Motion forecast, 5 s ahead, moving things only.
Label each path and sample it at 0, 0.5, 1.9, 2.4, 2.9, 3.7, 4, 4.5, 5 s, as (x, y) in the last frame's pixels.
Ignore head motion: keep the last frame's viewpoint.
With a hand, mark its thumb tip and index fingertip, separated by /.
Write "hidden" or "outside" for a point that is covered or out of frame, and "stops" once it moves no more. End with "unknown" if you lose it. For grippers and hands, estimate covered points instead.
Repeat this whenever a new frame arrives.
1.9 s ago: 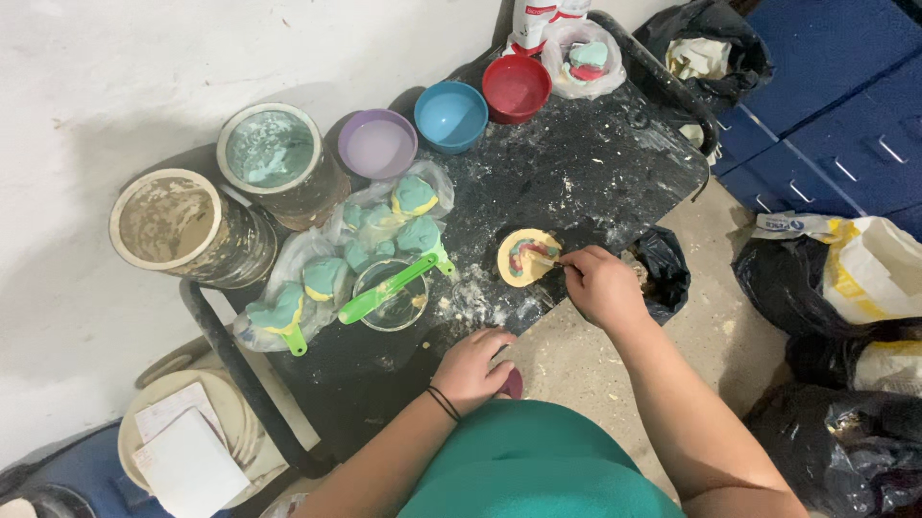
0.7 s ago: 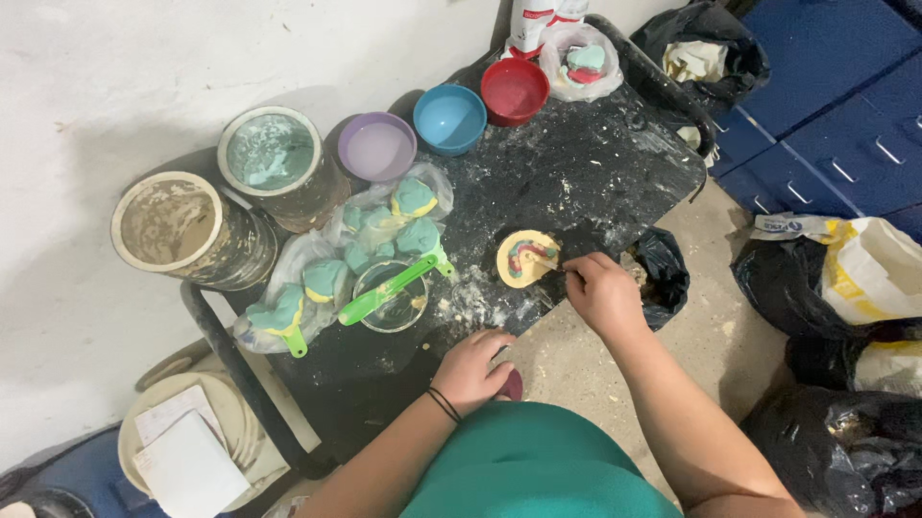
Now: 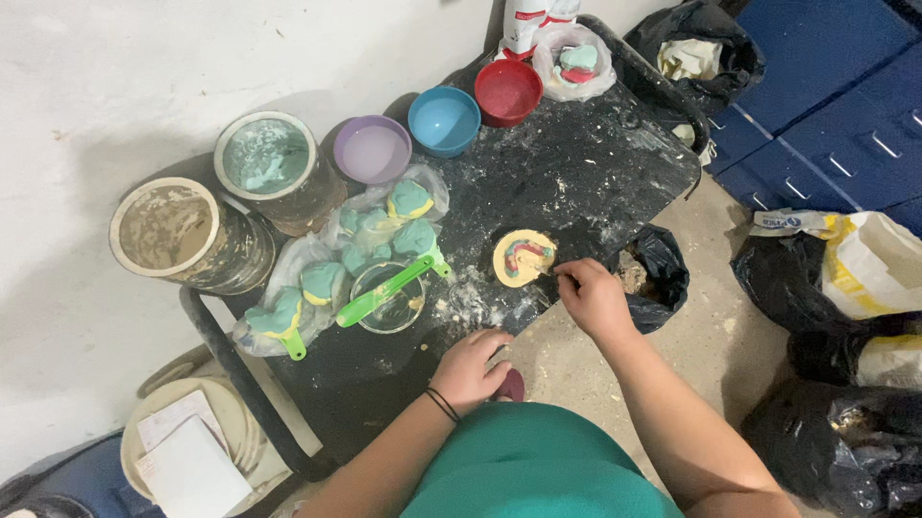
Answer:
small metal spatula: (560, 276) (571, 279) (561, 297) (558, 280) (560, 276) (562, 258) (559, 258) (566, 266) (565, 276)
right hand: (565, 278)/(559, 270) (574, 284)/(571, 276) (562, 301)/(558, 292) (560, 285)/(552, 277) (545, 281)/(541, 277) (555, 263)/(552, 265) (554, 264)/(549, 265) (557, 270)/(553, 270) (560, 279)/(553, 275)

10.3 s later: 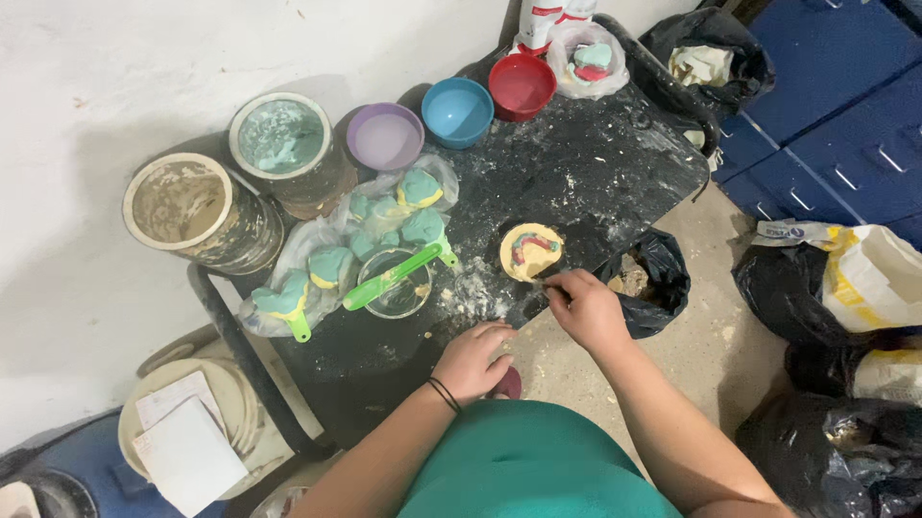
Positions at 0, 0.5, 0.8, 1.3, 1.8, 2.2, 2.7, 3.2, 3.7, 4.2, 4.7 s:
small metal spatula: (558, 286) (556, 252) (553, 233) (543, 221) (548, 223) (531, 227) (425, 273) (436, 297) (620, 251) (616, 237) (593, 238)
left hand: (511, 357)/(516, 334) (511, 358)/(515, 336) (511, 358)/(515, 337) (512, 358)/(516, 337) (510, 356)/(514, 337) (512, 364)/(514, 342) (421, 320)/(389, 243) (414, 314)/(390, 241) (499, 340)/(494, 270) (543, 280)/(510, 212) (536, 275)/(525, 208)
right hand: (552, 294)/(549, 284) (549, 258)/(542, 256) (531, 247)/(537, 248) (522, 243)/(525, 245) (530, 244)/(532, 244) (515, 240)/(512, 244) (434, 270)/(435, 277) (439, 299)/(439, 294) (623, 260)/(623, 250) (614, 242)/(608, 236) (585, 248)/(583, 242)

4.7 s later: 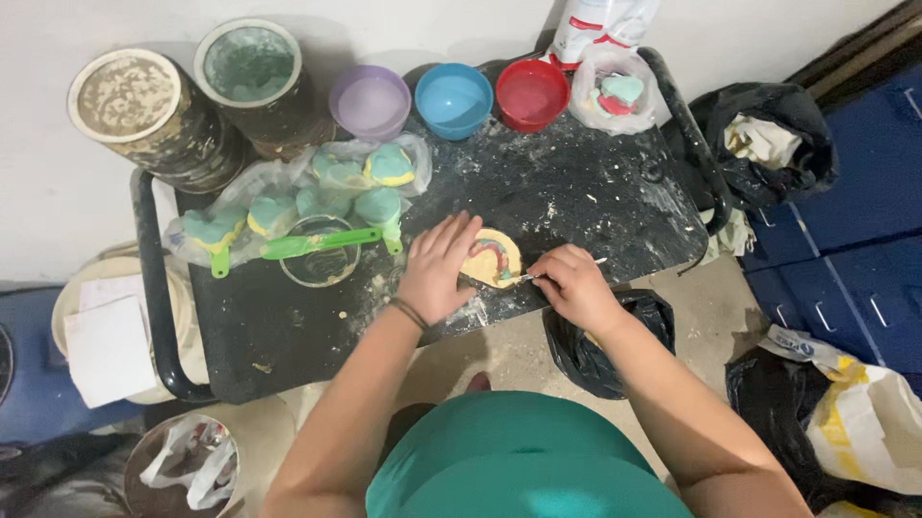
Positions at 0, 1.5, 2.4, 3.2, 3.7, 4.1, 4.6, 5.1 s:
small metal spatula: (545, 273) (442, 257) (354, 274) (551, 292) (548, 278) (555, 269) stops
left hand: (473, 291)/(480, 218) (354, 311)/(338, 279) (327, 288)/(305, 210) (461, 347)/(467, 317) (460, 339)/(463, 324) stops
right hand: (533, 280)/(532, 274) (439, 263)/(429, 259) (354, 273)/(359, 275) (550, 298)/(548, 288) (534, 285)/(534, 280) (534, 275)/(536, 274) (544, 275)/(546, 274) (542, 273)/(545, 271)

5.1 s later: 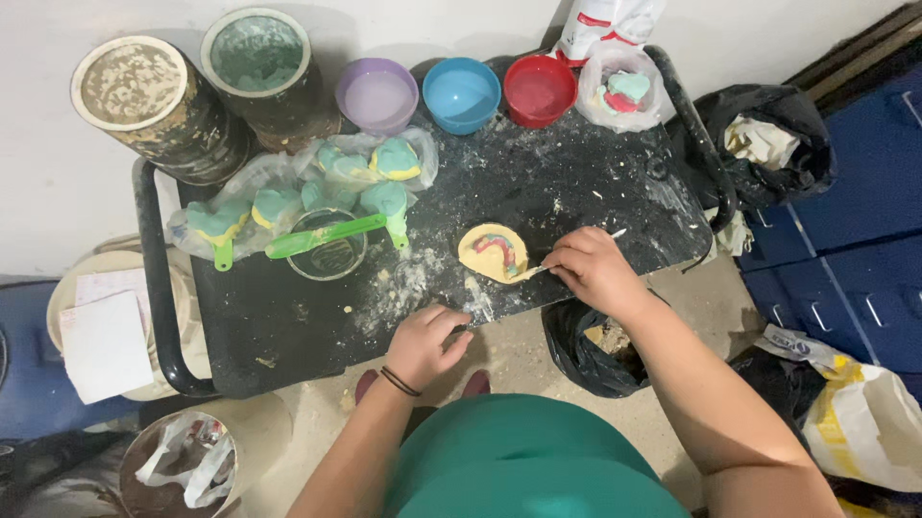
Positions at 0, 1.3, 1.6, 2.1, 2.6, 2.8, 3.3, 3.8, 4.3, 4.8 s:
small metal spatula: (562, 259) (563, 257) (564, 256) (567, 251) (543, 240) (434, 261) (387, 258) (388, 257) (574, 268) (571, 278)
left hand: (465, 334)/(468, 321) (465, 333)/(466, 321) (464, 333)/(467, 320) (464, 334)/(468, 321) (440, 323)/(437, 310) (362, 290)/(316, 216) (361, 267)/(331, 194) (360, 270)/(327, 194) (406, 301)/(396, 233) (477, 294)/(473, 227)
right hand: (547, 267)/(550, 265) (548, 268)/(551, 262) (551, 266)/(552, 260) (554, 259)/(555, 255) (539, 249)/(535, 239) (435, 271)/(429, 263) (398, 273)/(389, 266) (374, 253)/(381, 251) (571, 278)/(572, 269) (556, 281)/(555, 270)

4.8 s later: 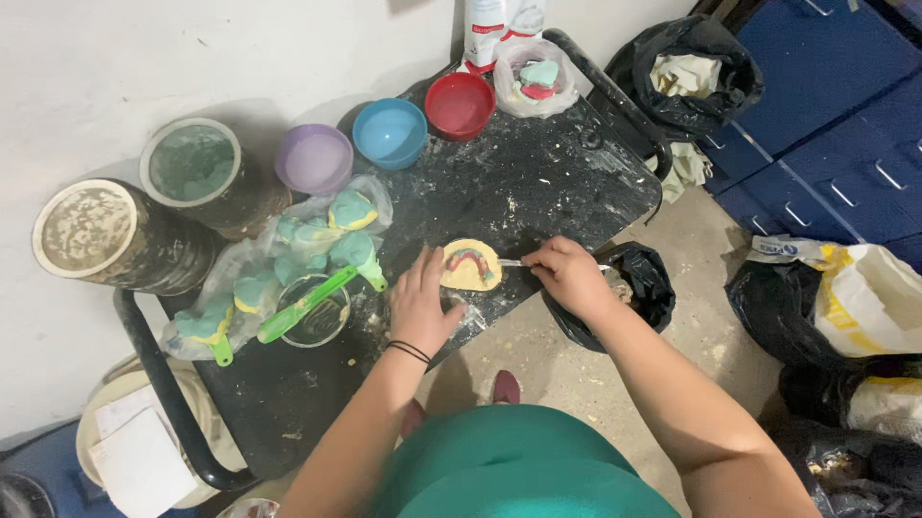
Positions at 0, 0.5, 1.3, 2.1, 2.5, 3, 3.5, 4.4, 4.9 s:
small metal spatula: (545, 265) (546, 255) (545, 266) (537, 262) (541, 269) (535, 277) (522, 274) (540, 279) (539, 271)
left hand: (463, 308)/(439, 249) (457, 301)/(430, 246) (457, 295)/(439, 237) (459, 327)/(431, 270) (477, 368)/(465, 314) (466, 380)/(466, 349) (458, 381)/(461, 353) (468, 375)/(467, 351) (474, 371)/(472, 348)
right hand: (531, 271)/(527, 262) (535, 261)/(529, 252) (538, 274)/(534, 266) (523, 270)/(525, 266) (528, 276)/(526, 269) (517, 278)/(518, 273) (512, 276)/(511, 273) (529, 282)/(528, 274) (535, 272)/(533, 267)

